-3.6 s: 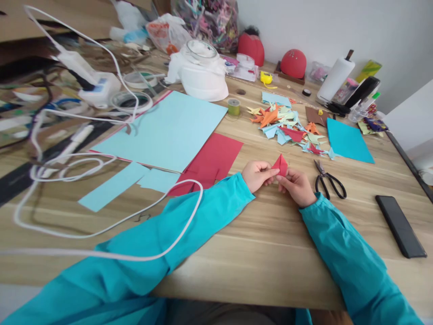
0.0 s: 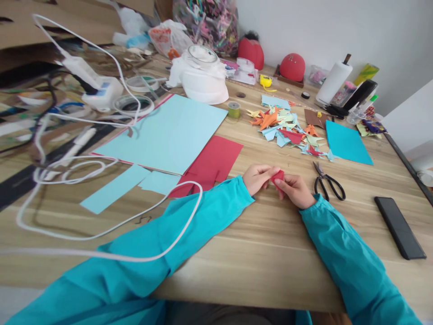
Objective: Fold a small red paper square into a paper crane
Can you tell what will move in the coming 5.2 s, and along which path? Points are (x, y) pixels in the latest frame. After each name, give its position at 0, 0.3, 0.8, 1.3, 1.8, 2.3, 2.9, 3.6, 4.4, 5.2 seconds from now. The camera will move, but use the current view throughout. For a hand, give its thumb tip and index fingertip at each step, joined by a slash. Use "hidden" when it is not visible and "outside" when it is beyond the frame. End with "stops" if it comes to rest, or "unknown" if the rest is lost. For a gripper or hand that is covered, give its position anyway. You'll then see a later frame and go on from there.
small folded red paper: (278, 179) (276, 180) (274, 175) (271, 180) (277, 172) (280, 172) (277, 171) (275, 176) (275, 180) (269, 178)
left hand: (280, 169)/(278, 180) (282, 173)/(277, 180) (283, 175)/(278, 178) (279, 173)/(274, 180) (283, 170)/(273, 181) (283, 172)/(273, 183) (280, 166)/(269, 180) (283, 174)/(279, 181) (283, 176)/(281, 179) (284, 182)/(274, 186)
right hand: (275, 181)/(279, 193) (270, 196)/(275, 191) (271, 187)/(277, 196) (269, 190)/(278, 198) (273, 183)/(278, 192) (274, 181)/(276, 189) (273, 183)/(281, 192) (270, 191)/(280, 197) (274, 185)/(277, 198) (270, 188)/(277, 198)

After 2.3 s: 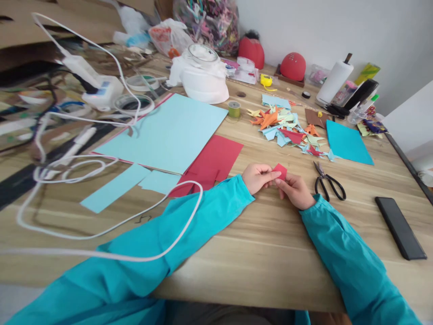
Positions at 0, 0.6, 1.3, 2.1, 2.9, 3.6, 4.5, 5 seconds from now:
small folded red paper: (280, 172) (277, 171) (275, 175) (275, 180) (269, 177) (270, 181) (281, 171) (280, 177)
left hand: (283, 172)/(273, 182) (280, 166)/(269, 180) (284, 174)/(279, 181) (283, 176)/(281, 178) (284, 182)/(274, 186) (281, 171)/(268, 182) (278, 173)/(281, 164) (283, 174)/(280, 174)
right hand: (275, 180)/(277, 189) (273, 183)/(281, 192) (270, 191)/(281, 196) (274, 185)/(278, 198) (270, 188)/(277, 198) (271, 187)/(280, 198) (287, 169)/(283, 187) (282, 172)/(283, 178)

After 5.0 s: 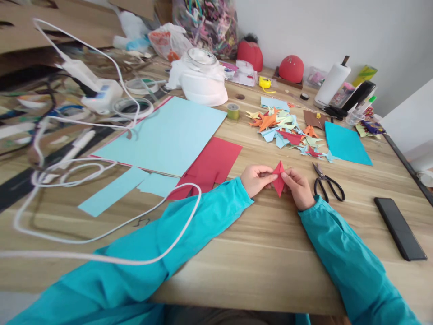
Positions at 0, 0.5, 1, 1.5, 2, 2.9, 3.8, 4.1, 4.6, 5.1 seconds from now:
small folded red paper: (279, 179) (283, 175) (280, 175) (277, 173) (279, 175) (275, 184) (276, 182) (277, 182) (280, 177) (271, 190)
left hand: (282, 175)/(279, 175) (282, 185)/(282, 180) (279, 175)/(281, 166) (279, 176)/(275, 159) (280, 179)/(276, 168) (282, 178)/(279, 176) (283, 176)/(279, 178) (282, 175)/(278, 181) (281, 175)/(277, 182) (283, 179)/(277, 181)
right hand: (281, 173)/(281, 179) (286, 169)/(285, 180) (283, 172)/(282, 173) (278, 177)/(278, 176) (278, 175)/(280, 181) (275, 183)/(280, 188) (276, 180)/(281, 185) (279, 177)/(281, 185) (281, 174)/(284, 182) (272, 186)/(277, 191)

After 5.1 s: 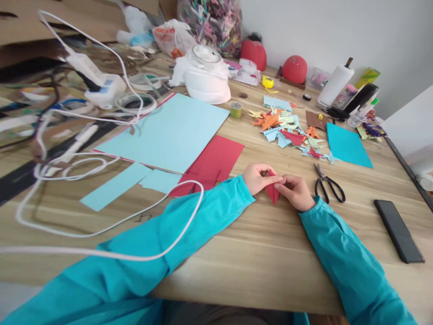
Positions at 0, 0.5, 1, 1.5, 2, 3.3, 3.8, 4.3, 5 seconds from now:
small folded red paper: (273, 190) (275, 184) (282, 188) (285, 188) (282, 187) (282, 189) (291, 181) (282, 187) (287, 183)
left hand: (285, 179)/(278, 181) (280, 166)/(278, 178) (285, 186)/(282, 189) (285, 187)/(281, 189) (286, 191)/(279, 195) (285, 192)/(281, 194) (285, 192)/(281, 197) (289, 193)/(275, 196) (288, 194)/(272, 200)
right hand: (274, 186)/(278, 191) (278, 181)/(280, 187) (282, 178)/(284, 182) (287, 172)/(290, 183) (287, 171)/(286, 183) (289, 169)/(285, 191) (307, 161)/(295, 177) (289, 171)/(281, 190) (298, 166)/(284, 184)

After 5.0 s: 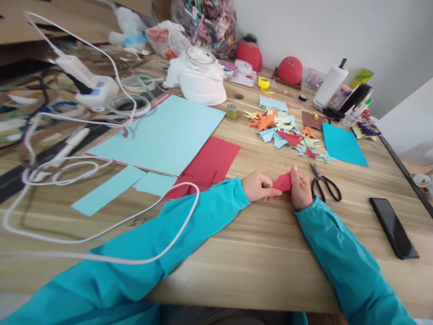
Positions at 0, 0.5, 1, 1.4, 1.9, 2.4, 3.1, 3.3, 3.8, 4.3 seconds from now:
small folded red paper: (283, 183) (276, 193) (274, 174) (274, 176) (274, 173) (272, 175) (270, 172) (270, 172) (271, 176) (274, 179)
left hand: (284, 194)/(269, 200) (284, 188)/(279, 188) (275, 172)/(269, 167) (274, 167)/(277, 163) (274, 172)/(277, 165) (275, 169)/(267, 173) (276, 171)/(273, 169) (277, 172)/(272, 169) (276, 176)/(269, 172) (277, 178)/(269, 176)
right hand: (294, 165)/(280, 184) (281, 174)/(282, 192) (278, 175)/(280, 182) (279, 175)/(281, 182) (284, 171)/(283, 167) (278, 180)/(274, 177) (275, 181)/(274, 176) (275, 181)/(275, 176) (279, 178)/(279, 179) (279, 175)/(282, 176)

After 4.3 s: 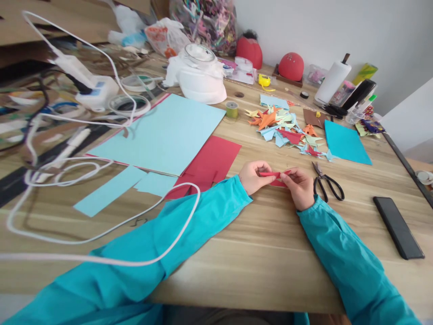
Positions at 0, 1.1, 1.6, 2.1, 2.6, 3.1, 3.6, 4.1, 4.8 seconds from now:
right hand: (280, 175)/(283, 175) (278, 175)/(282, 176) (281, 173)/(280, 177) (278, 176)/(278, 180) (277, 176)/(278, 181) (278, 175)/(279, 180) (277, 175)/(279, 182) stops

